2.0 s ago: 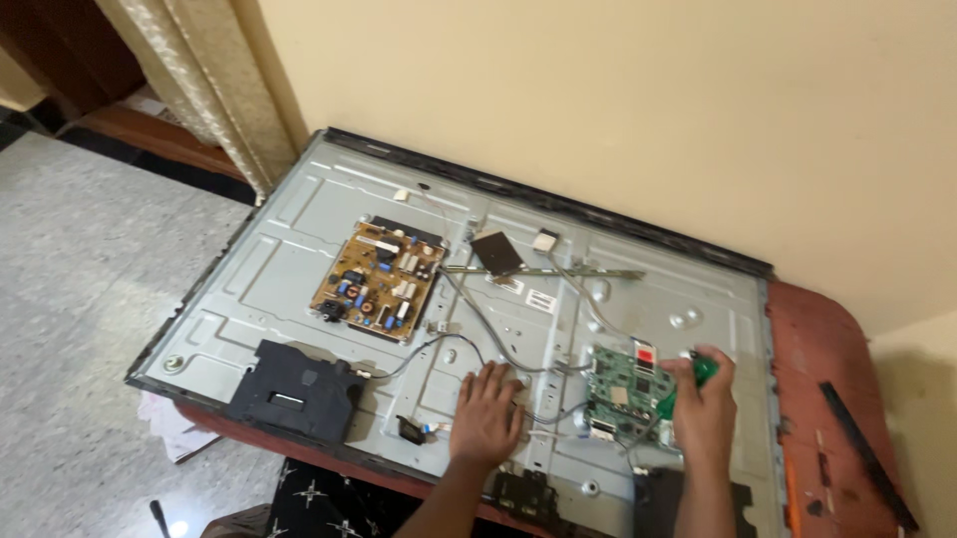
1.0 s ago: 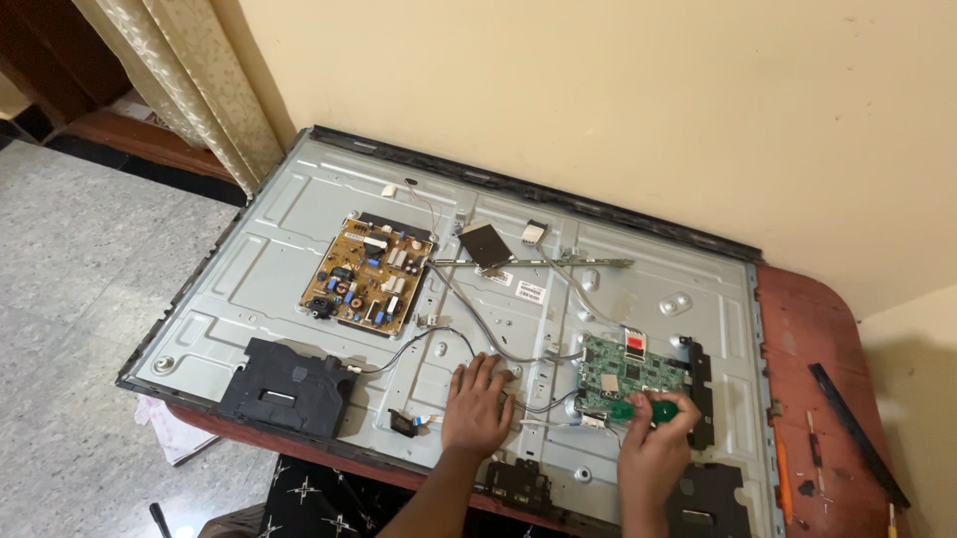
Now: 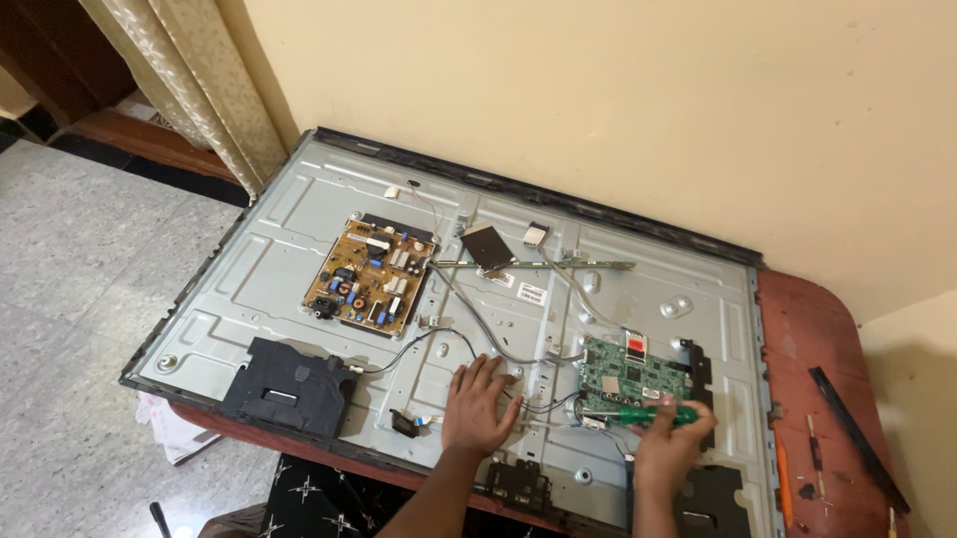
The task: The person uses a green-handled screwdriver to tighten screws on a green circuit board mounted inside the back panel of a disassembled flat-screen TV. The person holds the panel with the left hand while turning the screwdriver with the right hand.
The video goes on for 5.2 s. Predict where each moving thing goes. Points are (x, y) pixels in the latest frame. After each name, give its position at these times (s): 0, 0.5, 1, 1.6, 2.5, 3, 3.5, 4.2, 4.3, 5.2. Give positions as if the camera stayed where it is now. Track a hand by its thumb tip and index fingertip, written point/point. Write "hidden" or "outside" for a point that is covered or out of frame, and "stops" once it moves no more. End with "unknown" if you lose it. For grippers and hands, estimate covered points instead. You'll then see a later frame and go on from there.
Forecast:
green-handled screwdriver: (634, 415) (612, 419) (623, 419) (620, 415) (613, 400) (613, 394) (612, 396) (617, 395) stops
right hand: (668, 397)/(680, 404) (626, 410)/(651, 414) (634, 414)/(664, 408) (631, 409)/(658, 403) (616, 388)/(634, 373) (622, 387)/(634, 360) (628, 391)/(631, 369) (637, 388)/(644, 366) (634, 388)/(644, 371) (617, 388)/(631, 375)

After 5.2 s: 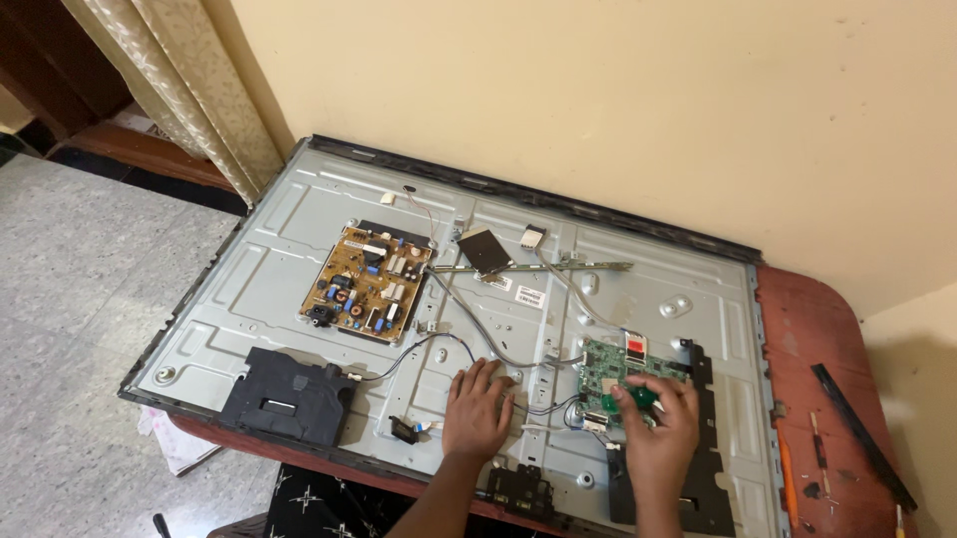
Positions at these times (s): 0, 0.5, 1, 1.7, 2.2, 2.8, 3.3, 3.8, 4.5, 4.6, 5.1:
green-handled screwdriver: (619, 402) (616, 396) (610, 401) (614, 399) (613, 399) (610, 423) (605, 425) stops
right hand: (616, 389)/(630, 376) (637, 391)/(646, 366) (611, 394)/(624, 377) (609, 396)/(634, 364) (618, 394)/(639, 365) (576, 410)/(599, 411) (578, 415)/(585, 405) stops

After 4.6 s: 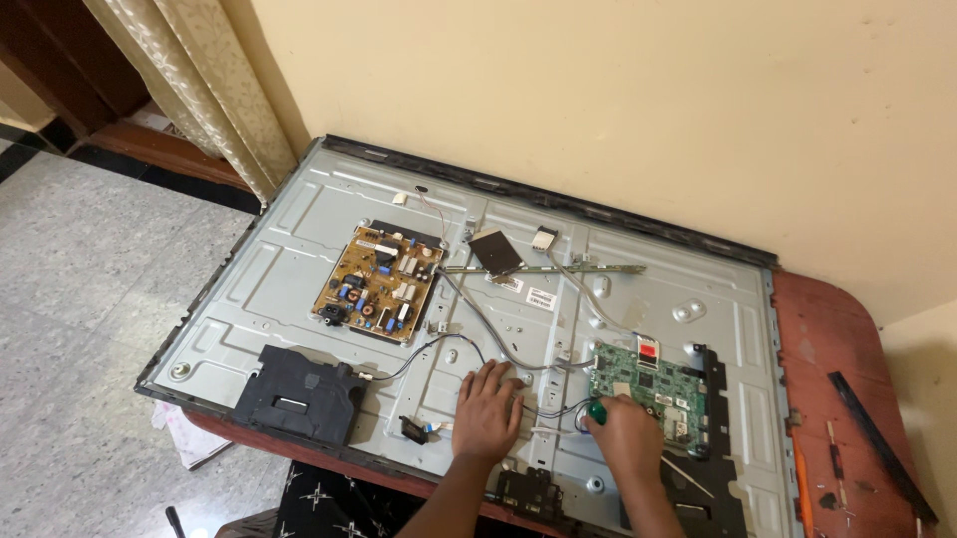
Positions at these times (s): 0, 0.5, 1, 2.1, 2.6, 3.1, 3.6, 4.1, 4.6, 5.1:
green-handled screwdriver: (618, 427) (615, 427) (616, 427) (617, 428) (618, 428) (608, 390) (570, 342) (779, 426) (790, 457) (766, 452)
right hand: (589, 424)/(599, 411) (591, 423)/(593, 414) (591, 423)/(590, 409) (590, 419)/(592, 411) (588, 419)/(591, 406) (574, 377)/(584, 366) (536, 322)/(547, 319) (792, 422)/(819, 424) (796, 453)/(839, 449) (771, 442)/(799, 444)

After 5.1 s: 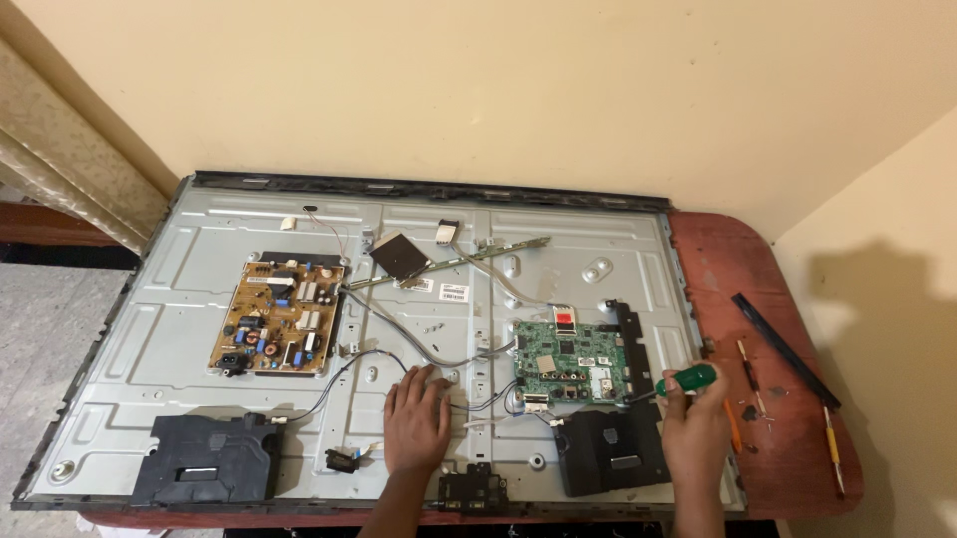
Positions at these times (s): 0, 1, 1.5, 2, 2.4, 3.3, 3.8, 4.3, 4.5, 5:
right hand: (671, 375)/(695, 370) (668, 367)/(686, 357) (676, 359)/(689, 347) (677, 365)/(690, 343) (665, 360)/(676, 345) (685, 370)/(701, 357) (687, 373)/(703, 357) (676, 368)/(689, 347) (676, 374)/(692, 360) (675, 377)/(687, 348)

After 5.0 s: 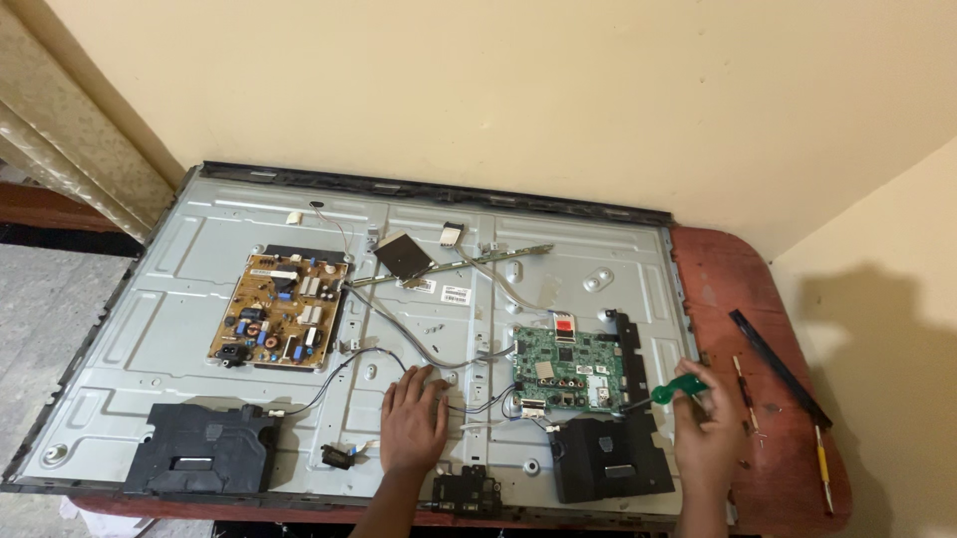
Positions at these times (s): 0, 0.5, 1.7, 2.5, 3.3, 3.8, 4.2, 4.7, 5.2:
green-handled screwdriver: (664, 393) (687, 400) (641, 382) (484, 314) (665, 321) (664, 318) (659, 310) stops
right hand: (674, 391)/(688, 362) (700, 398)/(714, 377) (607, 359)/(618, 354) (455, 307)/(463, 296) (673, 311)/(688, 305) (668, 306)/(685, 302) (661, 295)/(680, 295) (676, 301)/(677, 276) (683, 290)/(683, 267)

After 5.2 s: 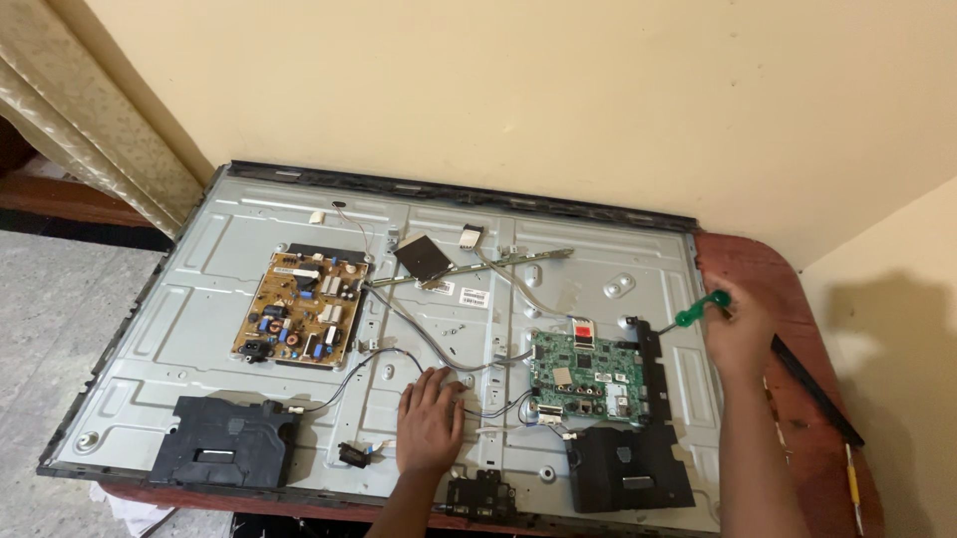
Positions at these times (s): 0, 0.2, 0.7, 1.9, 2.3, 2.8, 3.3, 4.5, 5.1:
right hand: (708, 299)/(709, 275) (698, 292)/(709, 280) (695, 301)/(705, 288) (677, 310)/(694, 308) (692, 308)/(705, 307) (682, 299)/(703, 284) (697, 305)/(715, 282) (683, 316)/(709, 310) (704, 309)/(722, 306)

